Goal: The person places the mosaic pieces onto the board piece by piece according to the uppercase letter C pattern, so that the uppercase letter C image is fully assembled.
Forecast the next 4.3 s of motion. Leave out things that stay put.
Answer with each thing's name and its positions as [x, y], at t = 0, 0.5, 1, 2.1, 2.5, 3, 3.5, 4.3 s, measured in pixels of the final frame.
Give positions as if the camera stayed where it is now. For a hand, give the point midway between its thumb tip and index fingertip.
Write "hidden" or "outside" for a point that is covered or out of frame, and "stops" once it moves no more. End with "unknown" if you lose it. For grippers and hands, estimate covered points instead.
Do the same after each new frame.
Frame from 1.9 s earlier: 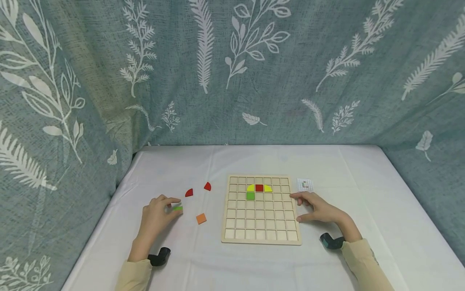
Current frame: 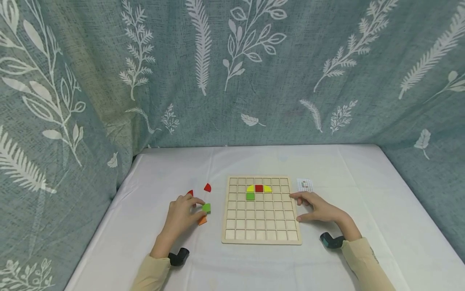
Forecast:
green square tile: [206, 208] [222, 208] [236, 209] [248, 205] stops
left hand: [197, 207] [213, 207] [227, 207] [239, 204] [239, 203] [236, 202] [237, 203] [207, 196]

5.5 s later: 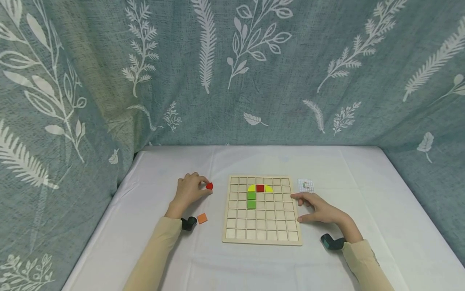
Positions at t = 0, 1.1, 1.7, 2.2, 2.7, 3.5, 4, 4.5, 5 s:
red quarter-circle tile: [209, 186] [218, 192] [230, 199] [238, 205] [245, 210] [248, 212] [251, 213] stops
left hand: [202, 187] [211, 192] [222, 198] [230, 203] [237, 208] [237, 210] [241, 210] [243, 210] [238, 208]

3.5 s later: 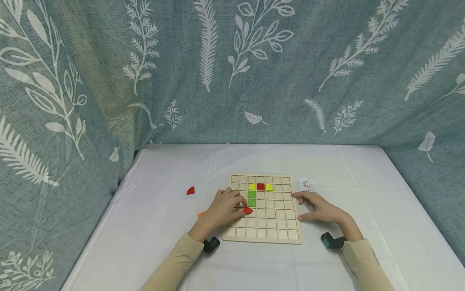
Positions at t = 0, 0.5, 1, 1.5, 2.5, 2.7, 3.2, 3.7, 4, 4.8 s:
orange square tile: [201, 215] [201, 215] [201, 215] [201, 215] [201, 215] [201, 215] [201, 215] [203, 215] [209, 215] [232, 215]
left hand: [237, 209] [241, 209] [243, 209] [238, 207] [216, 204] [211, 206] [199, 212] [195, 214] [200, 213] [223, 214]

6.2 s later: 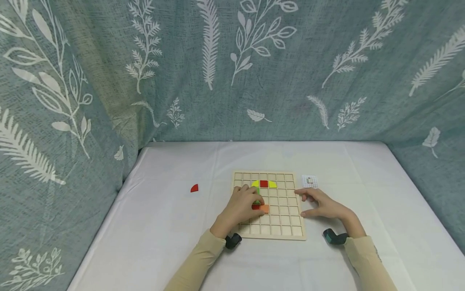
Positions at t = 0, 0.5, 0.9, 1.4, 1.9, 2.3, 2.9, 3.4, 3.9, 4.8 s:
red quarter-circle tile: [195, 188] [195, 188] [195, 188] [195, 188] [195, 188] [195, 188] [194, 188] [193, 188] [206, 186] [234, 188]
left hand: [255, 207] [255, 208] [251, 205] [230, 191] [204, 183] [195, 184] [188, 186] [186, 187] [198, 186] [226, 187]

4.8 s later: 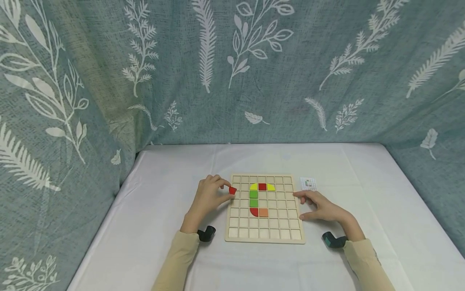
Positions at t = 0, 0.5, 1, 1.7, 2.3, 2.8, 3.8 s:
red quarter-circle tile: [232, 191] [243, 195] [257, 203] [268, 210] [273, 213] stops
left hand: [224, 190] [235, 195] [247, 203] [258, 210] [259, 213] stops

